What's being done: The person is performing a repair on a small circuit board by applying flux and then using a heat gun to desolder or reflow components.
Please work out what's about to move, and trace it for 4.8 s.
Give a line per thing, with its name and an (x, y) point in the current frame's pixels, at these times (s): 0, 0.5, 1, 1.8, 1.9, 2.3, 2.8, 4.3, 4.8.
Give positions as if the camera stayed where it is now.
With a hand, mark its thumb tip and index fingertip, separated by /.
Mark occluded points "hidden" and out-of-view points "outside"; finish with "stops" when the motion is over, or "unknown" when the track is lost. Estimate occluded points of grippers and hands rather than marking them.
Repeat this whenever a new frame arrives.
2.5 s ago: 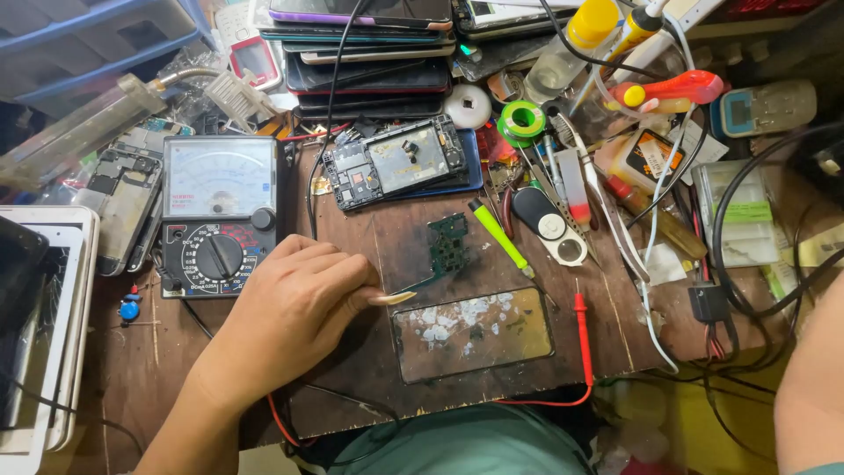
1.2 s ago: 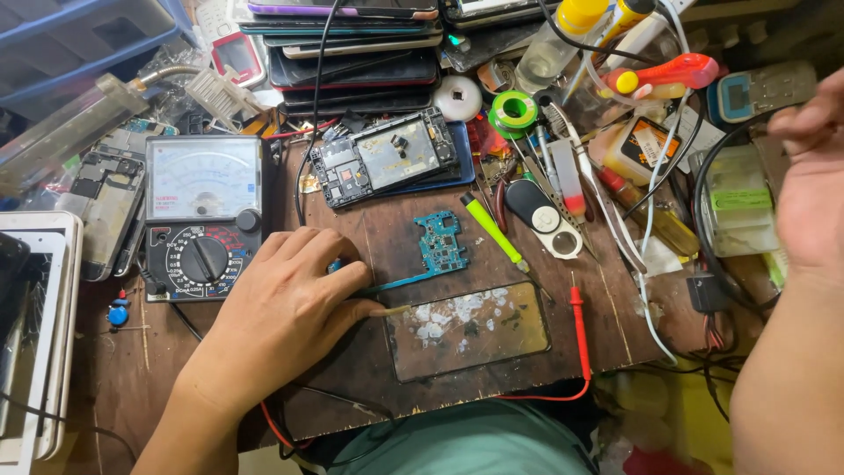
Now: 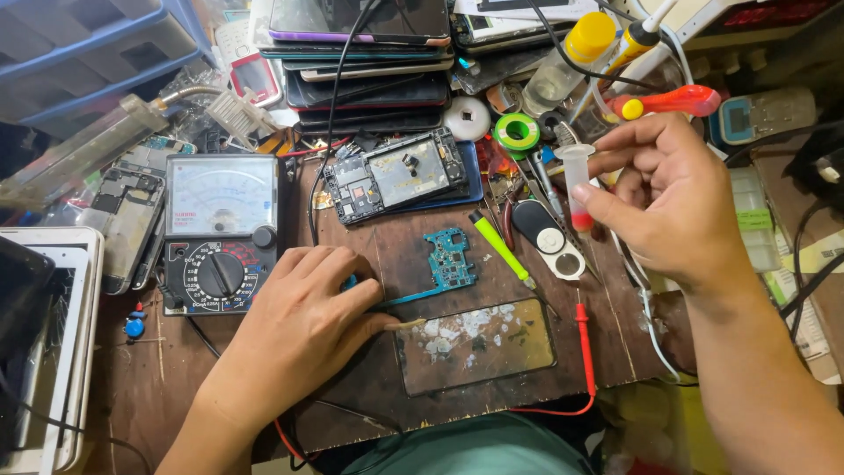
clear flux syringe with red tip: (578, 187) (475, 281) (440, 318) (416, 321) (416, 320) (416, 300) (468, 235) (532, 192) (635, 199)
lime green screwdriver: (504, 251) (504, 251) (504, 251) (495, 233) (501, 232) (567, 226) (571, 178) (577, 155) (736, 123)
left hand: (397, 316)/(371, 299) (449, 331)/(429, 273) (445, 325)/(450, 288) (429, 332)/(430, 299) (431, 337)/(433, 304) (421, 306)/(428, 281) (467, 251)/(474, 215) (447, 254)/(410, 211) (437, 250)/(416, 220)
right hand: (578, 190)/(606, 150) (483, 308)/(502, 250) (486, 286)/(510, 261) (528, 282)/(497, 263) (531, 285)/(497, 267) (553, 253)/(549, 221) (570, 180)/(560, 163) (602, 136)/(570, 123) (750, 117)/(723, 141)

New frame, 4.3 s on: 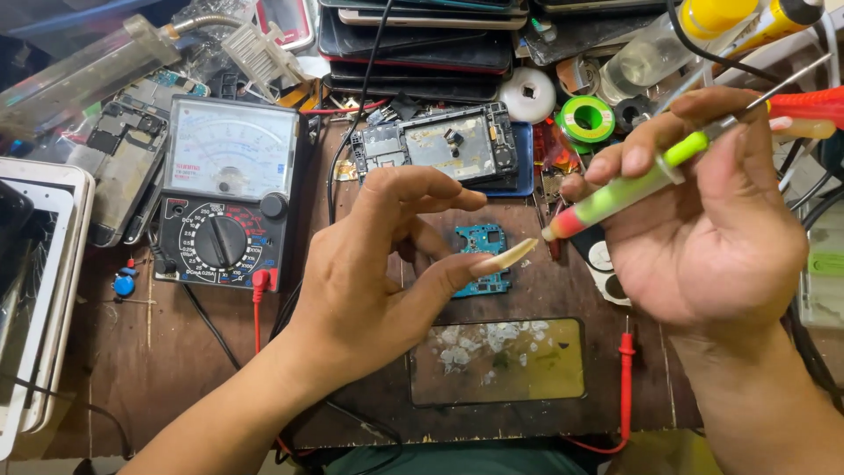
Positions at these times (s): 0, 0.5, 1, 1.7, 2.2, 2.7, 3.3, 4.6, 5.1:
clear flux syringe with red tip: (613, 198) (750, 228) hidden hidden (796, 198) (678, 259) (602, 279) (671, 251) (656, 258)
lime green screwdriver: (675, 157) outside hidden hidden outside (828, 267) (709, 254) (799, 184) (768, 185)
metal tweezers: hidden hidden hidden hidden (685, 169) (610, 228) (466, 272) (492, 274) (495, 274)
left hand: (487, 260)/(451, 201) (476, 254)/(457, 215) (473, 240)/(457, 207) (488, 255)/(477, 220) (500, 264)/(491, 229) (534, 321)/(538, 238) (507, 284)/(511, 232) (520, 288)/(513, 266) (523, 286)/(516, 267)
right hand: (722, 136)/(679, 114) outside (636, 197)/(674, 183) (597, 167)/(613, 156) (759, 104)/(829, 157) (694, 205)/(804, 264) (612, 235)/(693, 265) outside/(821, 199) (830, 170)/(785, 196)

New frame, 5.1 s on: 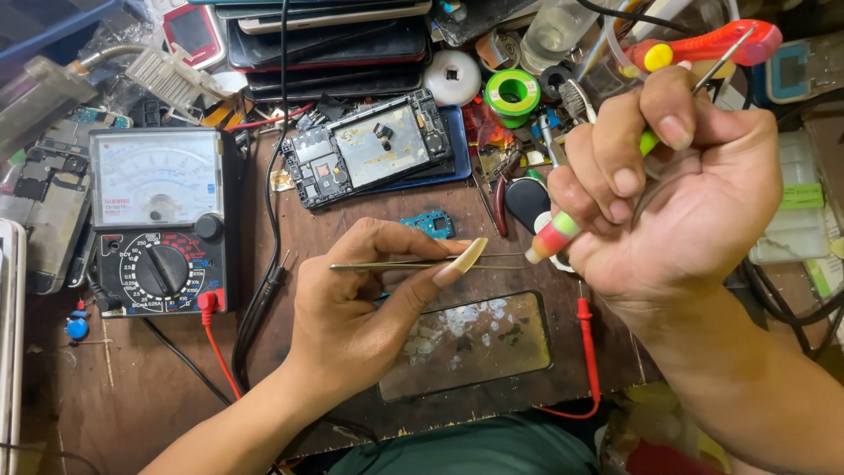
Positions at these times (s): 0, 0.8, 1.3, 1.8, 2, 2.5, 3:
clear flux syringe with red tip: (567, 227) (552, 235) (546, 237) (540, 240) (536, 240) (570, 221) (650, 171)
lime green screwdriver: (649, 140) (627, 153) (620, 158) (608, 162) (599, 163) (658, 141) (677, 110)
metal tweezers: (422, 265) (423, 266) (421, 265) (421, 265) (421, 265) (382, 247) (328, 259)
left hand: (452, 273)/(442, 255) (453, 272)/(441, 256) (452, 269)/(440, 255) (453, 268)/(438, 257) (451, 271)/(437, 259) (413, 251)/(402, 246) (365, 260)/(349, 251)
right hand: (702, 116)/(672, 148) (693, 123)/(666, 156) (694, 121)/(665, 157) (681, 126)/(654, 159) (671, 126)/(649, 159) (742, 97)/(691, 126) (722, 106)/(676, 63)

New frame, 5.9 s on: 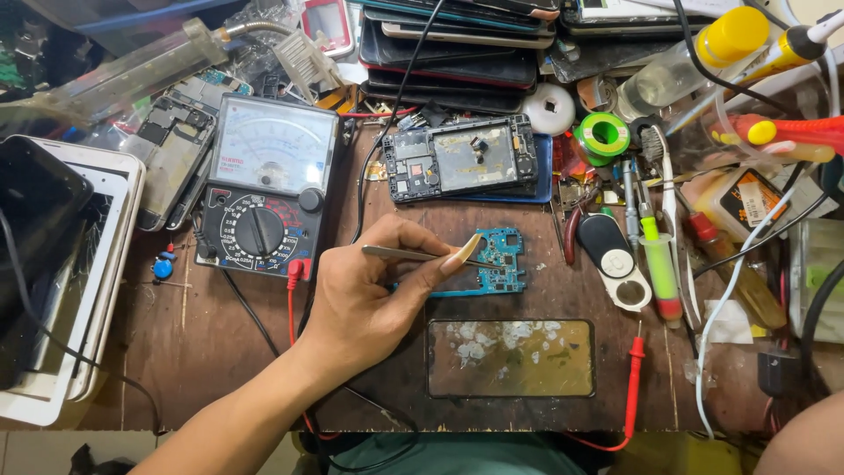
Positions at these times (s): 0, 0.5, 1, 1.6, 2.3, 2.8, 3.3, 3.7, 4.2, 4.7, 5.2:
metal tweezers: (426, 257) (425, 259) (427, 257) (431, 256) (429, 255) (428, 254) (429, 255) (428, 255) (429, 255) (423, 253) (403, 242)
black heat gun: hidden hidden (684, 273) (672, 271) (661, 255) (664, 255) (664, 255) (662, 255) (663, 255) (665, 256) (677, 248)
left hand: (455, 263)/(445, 261) (452, 265)/(443, 263) (449, 260)/(442, 256) (449, 259)/(440, 259) (449, 258)/(439, 258) (448, 258)/(440, 256) (450, 259)/(438, 257) (449, 259)/(439, 256) (448, 259)/(438, 255) (446, 255)/(439, 251) (430, 237)/(414, 238)

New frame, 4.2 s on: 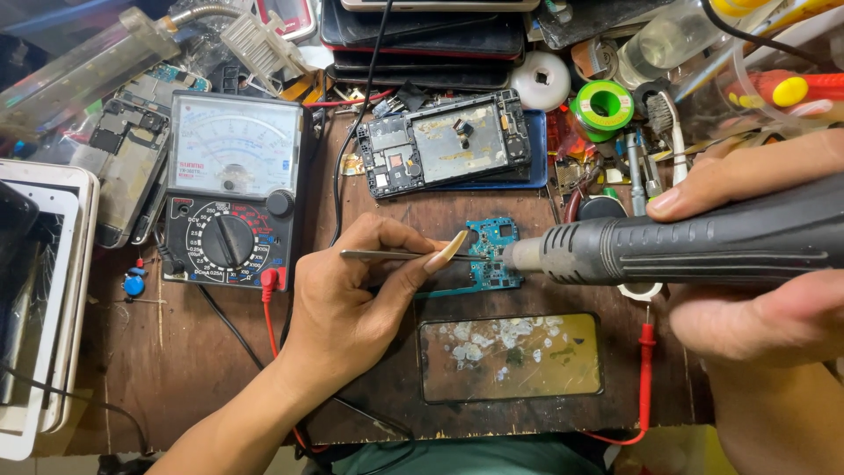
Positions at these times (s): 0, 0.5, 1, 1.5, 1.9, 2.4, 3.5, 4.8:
metal tweezers: (415, 256) (408, 254) (383, 246) (377, 237) (381, 242) (386, 248) (390, 245) (381, 237)
black heat gun: (686, 249) (688, 249) (704, 239) (714, 220) (698, 225) (702, 230) (689, 225) (699, 232)
left hand: (437, 259)/(426, 255) (434, 256)/(427, 251) (413, 238)/(395, 240) (401, 232)/(381, 230) (407, 237)/(386, 235) (413, 242)/(390, 238) (419, 238)/(397, 235) (412, 237)/(397, 226)
right hand: outside/(680, 224) outside/(682, 213) outside/(697, 207) outside/(701, 192) outside/(709, 191) outside/(704, 204) outside/(728, 207) outside/(696, 198)

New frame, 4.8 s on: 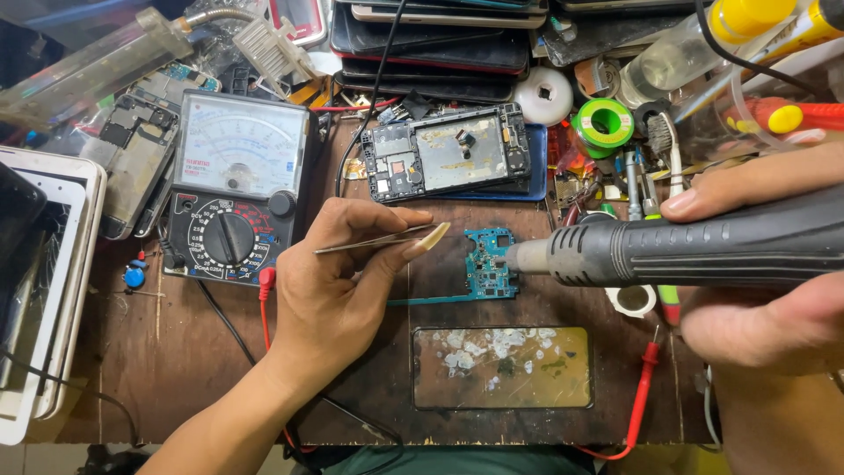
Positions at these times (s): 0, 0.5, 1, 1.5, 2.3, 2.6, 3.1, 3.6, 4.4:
metal tweezers: (378, 240) (393, 213) (393, 213) (396, 212) (397, 223) (391, 237) stops
left hand: (409, 242)/(395, 231) (422, 213)/(410, 210) (424, 210)/(414, 208) (423, 210)/(414, 209) (419, 220)/(408, 218) (410, 236)/(401, 231) stops
right hand: outside/(688, 218) outside/(694, 220) outside/(689, 221) outside/(688, 224) outside/(699, 218) outside/(694, 226) outside/(695, 224) outside/(700, 221) outside/(678, 246)

